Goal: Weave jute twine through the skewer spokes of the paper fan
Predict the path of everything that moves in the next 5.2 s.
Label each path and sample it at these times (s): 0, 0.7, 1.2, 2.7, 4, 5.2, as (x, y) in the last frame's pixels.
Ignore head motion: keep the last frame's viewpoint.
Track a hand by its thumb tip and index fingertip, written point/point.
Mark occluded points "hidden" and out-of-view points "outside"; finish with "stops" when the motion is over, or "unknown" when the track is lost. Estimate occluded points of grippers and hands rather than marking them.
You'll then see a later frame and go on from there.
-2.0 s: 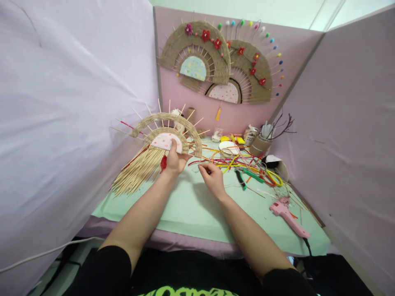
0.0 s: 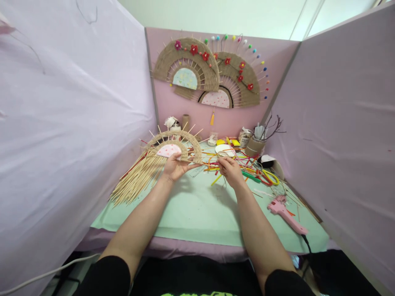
semicircular skewer fan with pink paper center: (172, 145) (181, 146) (187, 149) (182, 148) (186, 152) (192, 157)
left hand: (182, 154)/(192, 147) (189, 159)/(201, 154) (193, 164)/(204, 158) (180, 159)/(191, 161) (183, 160)/(185, 157) (187, 159)/(191, 158)
right hand: (219, 159)/(218, 163) (216, 161)/(216, 164) (216, 159)/(217, 161) (218, 167)/(216, 166) (211, 166)/(214, 169) (216, 161)/(214, 165)

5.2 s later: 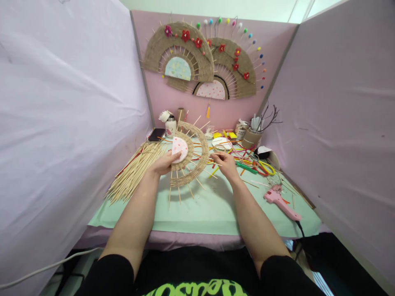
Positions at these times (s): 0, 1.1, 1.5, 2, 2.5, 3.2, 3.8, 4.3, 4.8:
semicircular skewer fan with pink paper center: (188, 151) (188, 152) (190, 155) (186, 159) (193, 165) (192, 168) (195, 170) (192, 161) (161, 150)
strand of jute twine: (212, 156) (215, 149) (222, 148) (216, 156) (220, 154) (228, 150) (228, 149) (216, 144) (197, 83)
left hand: (183, 153)/(186, 152) (183, 151)/(184, 152) (185, 153)/(186, 156) (180, 160)/(181, 162) (185, 164)/(189, 165) (185, 163)/(189, 166) (188, 167)/(192, 168) (183, 159)/(189, 162) (159, 147)/(168, 152)
right hand: (211, 155)/(210, 158) (222, 151)/(221, 152) (226, 151)/(224, 151) (221, 155)/(221, 157) (221, 154)/(220, 156) (233, 149)/(232, 151) (233, 149)/(231, 149) (213, 145)/(211, 148) (231, 50)/(230, 77)

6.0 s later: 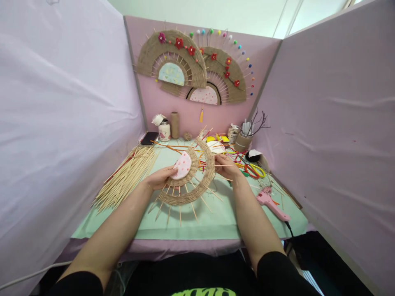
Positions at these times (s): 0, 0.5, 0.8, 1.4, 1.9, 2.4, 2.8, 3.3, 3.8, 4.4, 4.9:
semicircular skewer fan with pink paper center: (188, 173) (193, 182) (193, 186) (193, 187) (195, 188) (197, 194) (197, 195) (197, 189) (197, 183) (197, 180) (194, 176)
strand of jute twine: (216, 160) (223, 155) (227, 154) (223, 154) (220, 155) (220, 155) (226, 154) (225, 151) (219, 151) stops
left hand: (180, 170)/(186, 170) (185, 179)/(190, 179) (186, 182)/(190, 182) (186, 182)/(190, 183) (186, 183)/(192, 183) (188, 189)/(194, 190) (189, 188)/(195, 189) (189, 183)/(195, 182) (188, 180)/(195, 177) (187, 177)/(194, 174) (185, 173)/(191, 170)
right hand: (214, 156)/(215, 161) (225, 151)/(225, 152) (233, 150)/(233, 147) (229, 151)/(230, 147) (222, 154)/(222, 150) (222, 154)/(220, 150) (233, 149)/(229, 147) (237, 145)/(232, 145) (219, 152)/(218, 151) (215, 155)/(213, 153) (223, 153)/(221, 152)

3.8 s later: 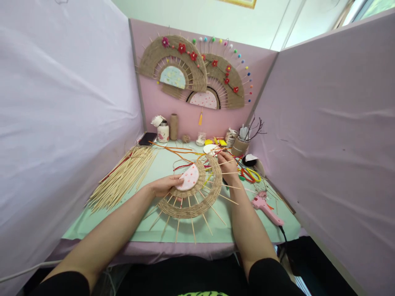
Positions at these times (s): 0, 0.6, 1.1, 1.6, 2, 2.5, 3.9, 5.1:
semicircular skewer fan with pink paper center: (194, 185) (194, 183) (191, 178) (191, 180) (191, 179) (192, 179) (188, 167) (180, 157)
strand of jute twine: (217, 155) (215, 155) (218, 156) (224, 153) (225, 154) (224, 159) (218, 158) (207, 162)
left hand: (185, 182)/(192, 179) (185, 179)/(191, 176) (183, 175)/(188, 172) (184, 176)/(188, 174) (184, 175)/(189, 173) (184, 175)/(189, 172) (178, 165)/(182, 161) (170, 158)/(174, 157)
right hand: (217, 155)/(215, 154) (213, 158)/(211, 156) (220, 156)/(219, 155) (231, 152)/(228, 150) (235, 153)/(231, 151) (238, 153)/(229, 155) (228, 150)/(216, 158) (212, 157)/(203, 160)

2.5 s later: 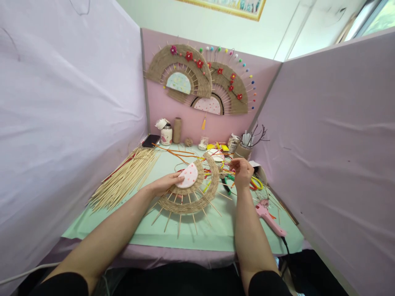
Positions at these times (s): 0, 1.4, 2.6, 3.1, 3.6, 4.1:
semicircular skewer fan with pink paper center: (194, 183) (190, 170) (183, 160) (162, 150) (152, 148) (151, 146)
strand of jute twine: (226, 164) (220, 163) (209, 166) (195, 133) (194, 154) (187, 139)
left hand: (186, 179)/(191, 176) (181, 169)/(185, 165) (173, 161)/(177, 160) (155, 154)/(163, 158) (145, 149)/(155, 151) (144, 149)/(155, 152)
right hand: (241, 159)/(232, 161) (231, 156)/(219, 163) (215, 162)/(205, 164) (216, 139)/(216, 142) (222, 156)/(225, 160) (205, 133)/(203, 139)

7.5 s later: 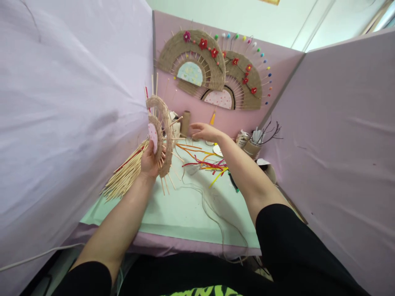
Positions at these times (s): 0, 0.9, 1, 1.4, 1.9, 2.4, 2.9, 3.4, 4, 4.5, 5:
semicircular skewer fan with pink paper center: (159, 136) (163, 138) (163, 138) (169, 141) (190, 152) (190, 154) (187, 151) (185, 150) (180, 147) (176, 146) (186, 138)
strand of jute twine: (206, 201) (206, 201) (206, 201) (206, 201) (205, 196) (203, 189) (203, 184) (203, 181) (201, 182) (203, 185) (204, 185)
bunch of red, yellow and orange pipe cleaners: (214, 166) (224, 153) (232, 146) (235, 149) (239, 153) stops
left hand: (152, 140)/(163, 142) (155, 141)/(166, 143) (155, 141)/(167, 143) (161, 143)/(170, 147) (179, 152)/(184, 153) (181, 154)/(183, 152) (178, 152)/(179, 150) (176, 150)/(178, 150) (172, 149)/(173, 148) (168, 148)/(168, 145) (176, 140)/(179, 140)
right hand: (195, 137)/(191, 129) (226, 154)/(225, 153) (233, 145)/(233, 145) unknown

